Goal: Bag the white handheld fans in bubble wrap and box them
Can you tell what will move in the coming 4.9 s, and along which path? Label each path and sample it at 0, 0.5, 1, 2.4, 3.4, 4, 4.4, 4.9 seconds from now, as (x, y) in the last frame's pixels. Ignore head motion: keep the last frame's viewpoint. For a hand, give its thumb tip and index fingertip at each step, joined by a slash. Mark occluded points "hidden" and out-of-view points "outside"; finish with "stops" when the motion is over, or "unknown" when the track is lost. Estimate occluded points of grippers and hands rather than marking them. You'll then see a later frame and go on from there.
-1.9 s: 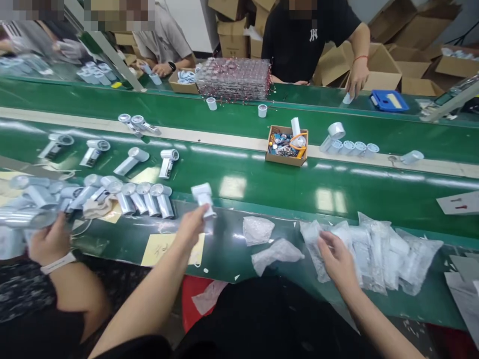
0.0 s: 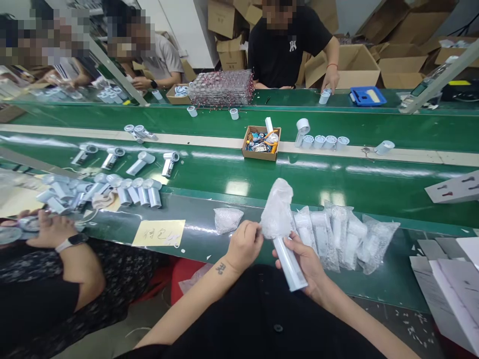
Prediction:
white handheld fan: (285, 254) (279, 255) (260, 246) (270, 214) stops
white handheld fan: hidden hidden (195, 209) (261, 255) (304, 281) (306, 303) (363, 308) (378, 227)
bubble wrap bag: (277, 210) (268, 238) (263, 247) (270, 214) stops
bubble wrap bag: (228, 219) (228, 219) (228, 219) (247, 218) (281, 241) (286, 255) (373, 322) (399, 230)
white fan box: hidden hidden hidden hidden (452, 305) (452, 305) (452, 305) (477, 296)
left hand: (255, 234)/(260, 235) (258, 250)/(261, 251) unknown
right hand: (280, 240)/(286, 234) (281, 250)/(288, 254) (255, 242)/(262, 236) (257, 243)/(254, 236) (296, 260)/(294, 258) (314, 284)/(315, 296) (428, 347)/(415, 353) (451, 258)/(478, 232)

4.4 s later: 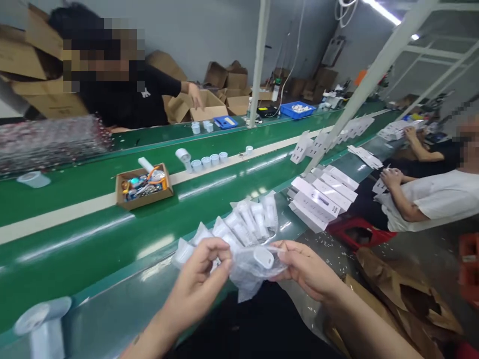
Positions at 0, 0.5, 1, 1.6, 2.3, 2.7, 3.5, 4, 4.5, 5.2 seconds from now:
white handheld fan: (257, 263) (260, 202) (234, 163) (249, 165) (271, 155) (283, 150) hidden hidden hidden hidden
bubble wrap bag: (254, 267) (264, 197) (241, 156) (252, 160) (272, 154) (282, 151) hidden hidden hidden hidden
bubble-wrapped white fan: (269, 210) (269, 210) (269, 210) (269, 210) (269, 210) (269, 210) (274, 202) (286, 170) (294, 175) hidden
white fan box: (307, 214) (310, 205) (278, 149) (266, 153) (275, 147) (286, 144) (303, 138) stops
white fan box: hidden hidden (303, 202) (303, 202) (303, 202) (303, 202) (309, 207) (284, 183) (289, 180) (271, 160)
white fan box: hidden hidden (312, 187) (312, 187) (312, 187) (312, 187) (312, 187) (312, 187) (312, 187) (314, 200)
left hand: (233, 272)/(230, 245) (256, 185)/(253, 193) (236, 152)/(230, 153) (246, 157)/(245, 158) (273, 153)/(268, 152) (277, 183)/(270, 191) (276, 216)/(270, 211) (280, 182)/(279, 178) (289, 182)/(294, 178) (269, 169)/(270, 170)
right hand: (274, 254)/(278, 262) (294, 195)/(295, 177) (278, 153)/(270, 143) (267, 168)/(262, 156) (271, 165)/(269, 153) (284, 156)/(283, 145) (298, 212)/(292, 202) (283, 193)/(282, 179) (288, 195)/(287, 183) (292, 183)/(292, 181)

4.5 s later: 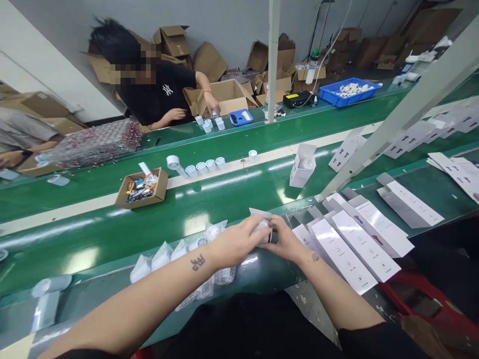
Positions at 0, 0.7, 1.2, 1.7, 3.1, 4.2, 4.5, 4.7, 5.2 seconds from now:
bubble-wrapped white fan: (225, 273) (225, 273) (229, 244) (218, 245) (255, 240) hidden hidden hidden hidden
bubble-wrapped white fan: (214, 234) (214, 234) (214, 234) (214, 234) (214, 234) (214, 234) (205, 231) (188, 218) (200, 203)
white fan box: (262, 227) (258, 183) (281, 172) stops
white fan box: (305, 239) (314, 253) (291, 231) (260, 231) (257, 237) (244, 174) stops
white fan box: hidden hidden (308, 265) (308, 265) (308, 265) (283, 233) (256, 227) (250, 224) (237, 216)
left hand: (254, 235)/(267, 229) (256, 194)/(258, 195) (244, 258)/(234, 245) (214, 251)/(210, 237) (257, 258)/(265, 256) (227, 220)/(218, 223) (216, 251)/(209, 242) (201, 246)/(199, 242) (229, 233)/(234, 228)
right hand: (263, 244)/(266, 227) (291, 216)/(294, 212) (286, 202)/(286, 203) (272, 221)/(263, 213) (277, 244)/(277, 220) (283, 240)/(286, 240) (254, 251)/(261, 235) (252, 245)/(256, 228) (234, 248)/(237, 228)

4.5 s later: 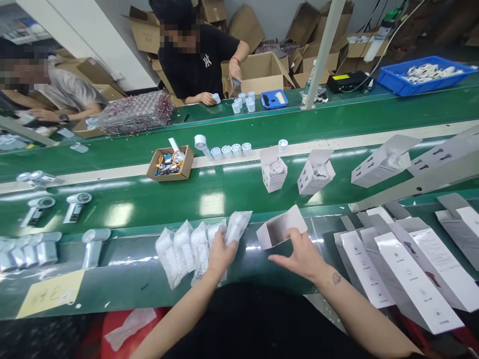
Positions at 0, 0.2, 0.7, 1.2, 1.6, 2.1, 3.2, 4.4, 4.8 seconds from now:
bubble-wrapped white fan: (235, 231) (234, 233) (264, 229) hidden hidden hidden hidden hidden hidden
bubble-wrapped white fan: (216, 236) (216, 236) (216, 236) (216, 236) (216, 236) (216, 236) (267, 230) (240, 181) hidden
white fan box: (281, 229) (275, 225) (265, 215) (272, 228) (262, 227) (249, 173) (275, 176) stops
white fan box: (363, 267) (363, 267) (363, 267) (363, 267) (360, 247) (351, 252) (271, 231) (245, 184) (240, 190)
white fan box: hidden hidden hidden hidden hidden hidden (383, 273) (384, 268) (277, 224)
left hand: (234, 241)/(227, 230) (224, 238)/(221, 231) (254, 232)/(259, 227) (258, 249)/(268, 239) (254, 242)/(257, 245) (248, 186)/(250, 186) (255, 239)/(256, 234) (239, 193)/(239, 194) (218, 247)/(207, 241)
right hand: (276, 253)/(285, 237) (273, 245)/(280, 228) (254, 244)/(260, 225) (271, 249)/(268, 225) (342, 241)/(338, 232) (341, 247)/(339, 236) (269, 248)/(270, 226) (365, 249)/(370, 226) (273, 244)/(285, 225)

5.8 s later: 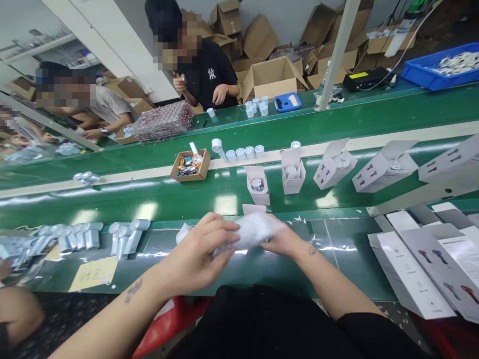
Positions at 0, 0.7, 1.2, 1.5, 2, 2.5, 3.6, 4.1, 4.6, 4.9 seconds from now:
bubble-wrapped white fan: (205, 237) (205, 237) (205, 237) (205, 237) (191, 244) (186, 264) hidden hidden hidden hidden
white handheld fan: (183, 234) (183, 234) (183, 234) (183, 234) (183, 234) (183, 234) (183, 234) (183, 234) (183, 234) (150, 266)
bubble wrap bag: (183, 234) (183, 234) (183, 234) (183, 234) (183, 234) (183, 234) (183, 234) (183, 234) (183, 234) (150, 266)
white fan box: (257, 231) (253, 227) (229, 188) (228, 183) hidden hidden hidden hidden hidden hidden
white fan box: (404, 272) (404, 272) (394, 263) (390, 265) (253, 234) (235, 244) (241, 246) (212, 218) (206, 195) (206, 195)
white fan box: hidden hidden hidden hidden (419, 263) (419, 263) (419, 263) (427, 268) (309, 236) (247, 233)
left hand: (227, 248)/(237, 246) (251, 246)/(255, 237) (236, 202)/(235, 200) (232, 191)/(233, 189) (210, 254)/(204, 240) (205, 268)/(203, 254) (243, 263)/(247, 251) (207, 227)/(209, 212) (184, 216)/(176, 209) (189, 258)/(182, 252)

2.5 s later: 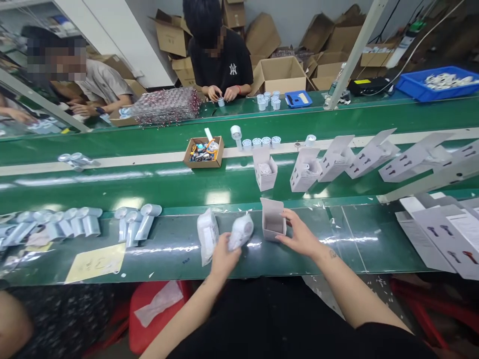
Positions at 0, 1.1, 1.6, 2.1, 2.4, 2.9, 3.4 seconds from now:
white handheld fan: (207, 235) (207, 235) (207, 235) (207, 235) (210, 230) (267, 219) (270, 215)
bubble wrap bag: (207, 235) (207, 235) (207, 235) (207, 235) (210, 230) (267, 219) (270, 215)
white fan box: (273, 220) (278, 222) (248, 196) (235, 176) (235, 176) (235, 176) hidden
white fan box: (423, 239) (423, 239) (431, 240) (338, 214) (274, 215) (272, 218) (266, 224)
left hand: (235, 247)/(230, 235) (278, 239)/(281, 228) (242, 206)/(243, 191) (213, 197)/(203, 189) (215, 239)/(205, 234) (259, 225)/(253, 222) (266, 196)/(260, 200)
right hand: (280, 236)/(280, 216) (285, 242)/(279, 218) (437, 220)/(449, 215) (332, 218)/(351, 201) (279, 235)/(278, 213) (278, 228)/(276, 212) (275, 234)/(274, 229)

